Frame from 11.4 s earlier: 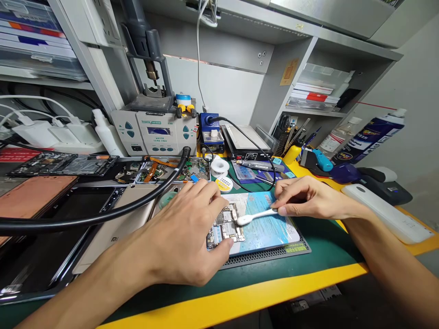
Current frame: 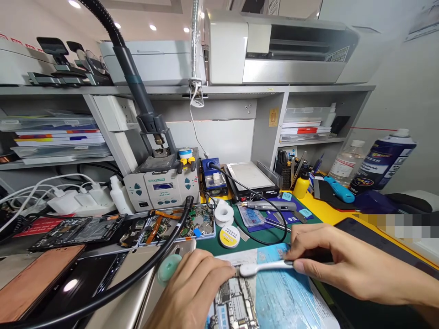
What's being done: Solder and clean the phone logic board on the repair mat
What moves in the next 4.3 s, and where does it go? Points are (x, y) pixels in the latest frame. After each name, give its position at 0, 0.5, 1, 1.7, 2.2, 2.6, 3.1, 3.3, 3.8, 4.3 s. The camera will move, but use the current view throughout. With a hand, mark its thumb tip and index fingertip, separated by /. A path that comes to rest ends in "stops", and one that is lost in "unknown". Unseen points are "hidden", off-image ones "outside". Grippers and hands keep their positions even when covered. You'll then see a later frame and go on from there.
white toothbrush: (269, 266) (270, 266) (270, 263) (275, 283) (275, 286) (271, 266) (269, 265) (270, 270) (271, 271) (272, 277)

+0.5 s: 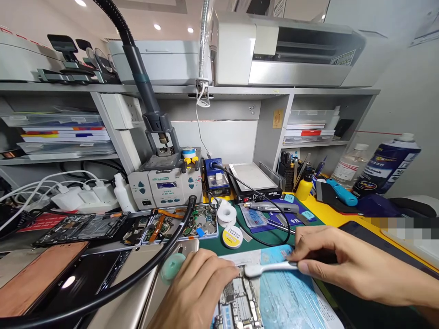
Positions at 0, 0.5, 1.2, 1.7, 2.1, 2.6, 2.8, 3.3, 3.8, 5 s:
white toothbrush: (274, 267) (274, 264) (279, 284) (279, 287) (275, 267) (273, 266) (274, 271) (275, 272) (276, 278) (277, 285)
left hand: outside/(239, 278) (243, 326)/(241, 278) (241, 326)/(241, 281) (242, 324)/(242, 279) (243, 327)/(243, 280) (239, 323)/(243, 279) (238, 324)/(243, 278) (242, 327)/(243, 280) (241, 326)/(243, 280) (240, 324)/(243, 280)

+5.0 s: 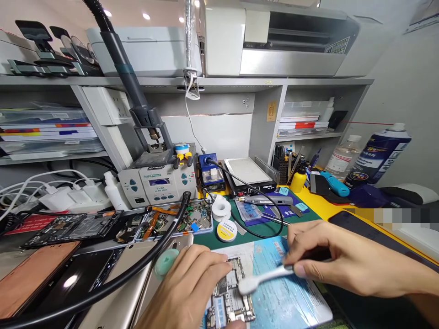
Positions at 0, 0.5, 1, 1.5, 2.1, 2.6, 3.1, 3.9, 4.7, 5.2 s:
white toothbrush: (269, 275) (266, 260) (267, 265) (266, 261) (268, 283) (268, 281) (268, 276) (267, 273) (266, 267) (278, 216)
left hand: (233, 314)/(235, 273) (232, 311)/(236, 272) (233, 317)/(236, 274) (235, 319)/(236, 273) (239, 314)/(237, 271) (238, 315)/(237, 274) (237, 317)/(236, 274) (236, 313)/(236, 275) (236, 317)/(236, 272) (225, 308)/(230, 264)
right hand: (291, 267)/(287, 268) (290, 262)/(286, 261) (294, 267)/(289, 264) (291, 263)/(287, 262) (292, 270)/(287, 269) (291, 269)/(286, 269) (290, 266)/(285, 265) (290, 264)/(283, 262) (291, 263)/(285, 261) (282, 243)/(276, 236)

